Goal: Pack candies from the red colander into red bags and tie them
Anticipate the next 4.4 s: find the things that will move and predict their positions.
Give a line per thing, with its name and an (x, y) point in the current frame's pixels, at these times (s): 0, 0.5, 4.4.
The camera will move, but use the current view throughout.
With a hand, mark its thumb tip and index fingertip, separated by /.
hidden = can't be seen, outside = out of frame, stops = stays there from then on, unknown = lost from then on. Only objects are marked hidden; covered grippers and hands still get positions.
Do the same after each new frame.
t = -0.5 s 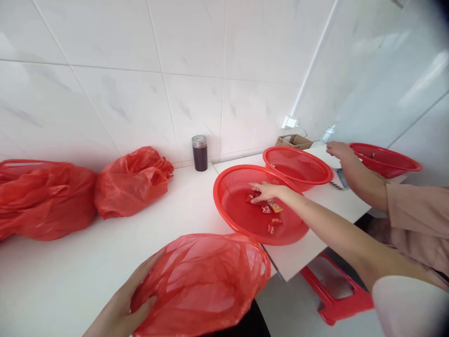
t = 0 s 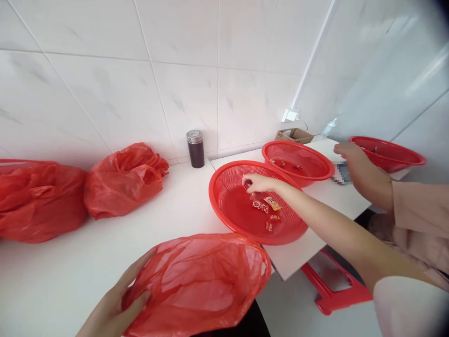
red plastic bag: (198, 284) (202, 292) (70, 305)
handful of red wrapped candies: (249, 185) (188, 284) hidden
right hand: (250, 192)/(244, 188) (198, 287)/(180, 295) (214, 174)/(202, 177)

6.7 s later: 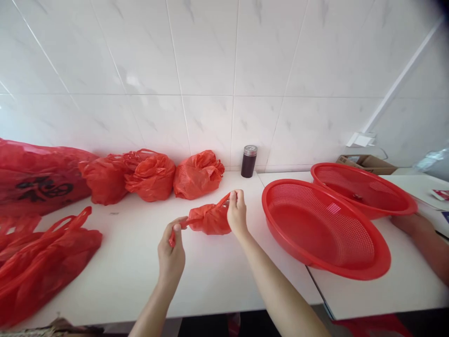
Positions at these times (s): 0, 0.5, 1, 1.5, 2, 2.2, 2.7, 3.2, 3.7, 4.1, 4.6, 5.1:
red plastic bag: (209, 219) (204, 242) (209, 234) (209, 229) (205, 231) (203, 234) (205, 241) (202, 234) (166, 232) (130, 241) (82, 253) (82, 253)
left hand: (178, 225)/(187, 222) (188, 224)/(192, 223) (191, 216)/(192, 222) (191, 212)/(191, 215) (177, 220)/(181, 225) (175, 223)/(179, 233) (190, 225)/(187, 216) (203, 212)/(203, 214) (170, 204)/(172, 209) unknown
right hand: (234, 193)/(229, 197) (218, 210)/(214, 212) (222, 207)/(222, 209) (225, 204)/(225, 204) (230, 201)/(228, 203) (226, 205)/(225, 207) (228, 207)/(225, 208) (217, 209)/(217, 202) (212, 215)/(212, 219) (210, 217)/(211, 222) (208, 219)/(209, 223) (202, 227)/(204, 231)

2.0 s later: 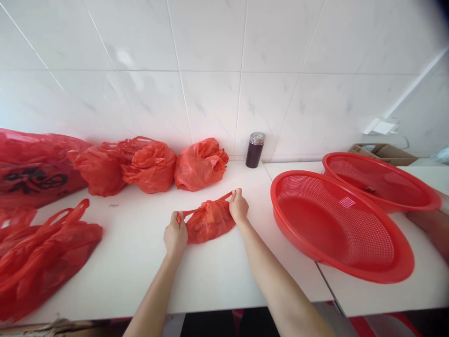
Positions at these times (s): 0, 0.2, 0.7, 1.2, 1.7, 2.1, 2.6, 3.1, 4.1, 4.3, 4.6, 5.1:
red plastic bag: (208, 221) (206, 224) (209, 232) (206, 225) (169, 224) (133, 231) (86, 241) stops
red plastic bag: hidden hidden hidden hidden hidden hidden hidden hidden hidden hidden (221, 150) (209, 168)
crumpled red plastic bag: hidden hidden hidden hidden hidden hidden hidden hidden hidden hidden (253, 142) (264, 171)
left hand: (180, 213)/(184, 218) (177, 218)/(182, 228) (193, 220)/(190, 211) (208, 207)/(207, 209) (170, 199)/(173, 204) unknown
right hand: (234, 193)/(233, 195) (231, 197)/(229, 199) (234, 200)/(230, 201) (222, 203)/(221, 195) (216, 209)/(216, 213) (214, 211)/(215, 215) (213, 213)/(214, 217) (206, 223)/(208, 226) (225, 171)/(221, 168) (213, 174)/(212, 171) (236, 150)/(234, 149) (230, 181)/(230, 176)

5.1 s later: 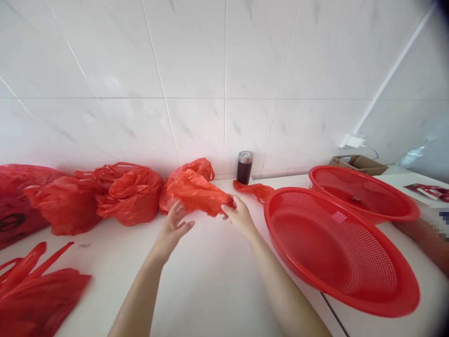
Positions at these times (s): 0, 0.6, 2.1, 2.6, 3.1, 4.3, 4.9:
red plastic bag: (198, 194) (181, 276) hidden hidden (198, 253) outside (198, 323)
crumpled red plastic bag: (254, 191) (254, 191) (246, 192) (185, 204) (180, 208) (207, 236) (207, 236)
left hand: (193, 216)/(182, 197) (135, 266)/(134, 265) unknown
right hand: (221, 207)/(221, 201) (241, 231)/(243, 234) (229, 172)/(230, 171) (174, 193)/(169, 194) (169, 191)/(167, 190) (247, 323)/(223, 310) (226, 315)/(207, 272)

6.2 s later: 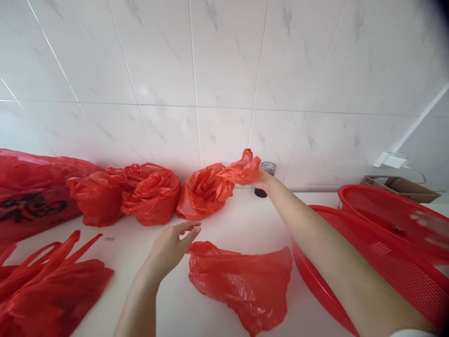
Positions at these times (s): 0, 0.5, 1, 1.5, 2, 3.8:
red plastic bag: (242, 283) (242, 283) (242, 283) (250, 307) (247, 296) (265, 334)
crumpled red plastic bag: (214, 210) (194, 185) (198, 185) hidden hidden hidden
left hand: (201, 225)/(202, 225) (195, 197)/(195, 198) (190, 197)/(189, 192) (226, 290)/(228, 273) outside outside/(234, 311)

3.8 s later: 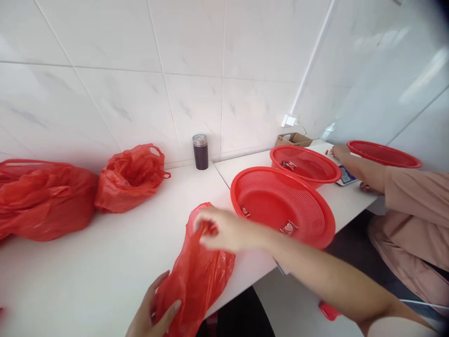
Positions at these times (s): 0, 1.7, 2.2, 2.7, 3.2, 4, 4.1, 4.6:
red plastic bag: (196, 273) (186, 264) (186, 264) (187, 269) (175, 274) (137, 260) (133, 260) (150, 237)
few red wrapped candies: (208, 229) (197, 264) (197, 264) (197, 264) (177, 274) hidden hidden hidden
handful of red and yellow wrapped candies: (286, 227) (250, 209) (247, 209) (219, 214) (183, 261) hidden hidden hidden
right hand: (207, 240)/(201, 234) (257, 221)/(247, 201) (248, 219)/(243, 210) (217, 228)/(211, 217) (218, 229)/(209, 224) (168, 208)/(172, 183) (193, 207)/(192, 201) (179, 155)/(157, 161)

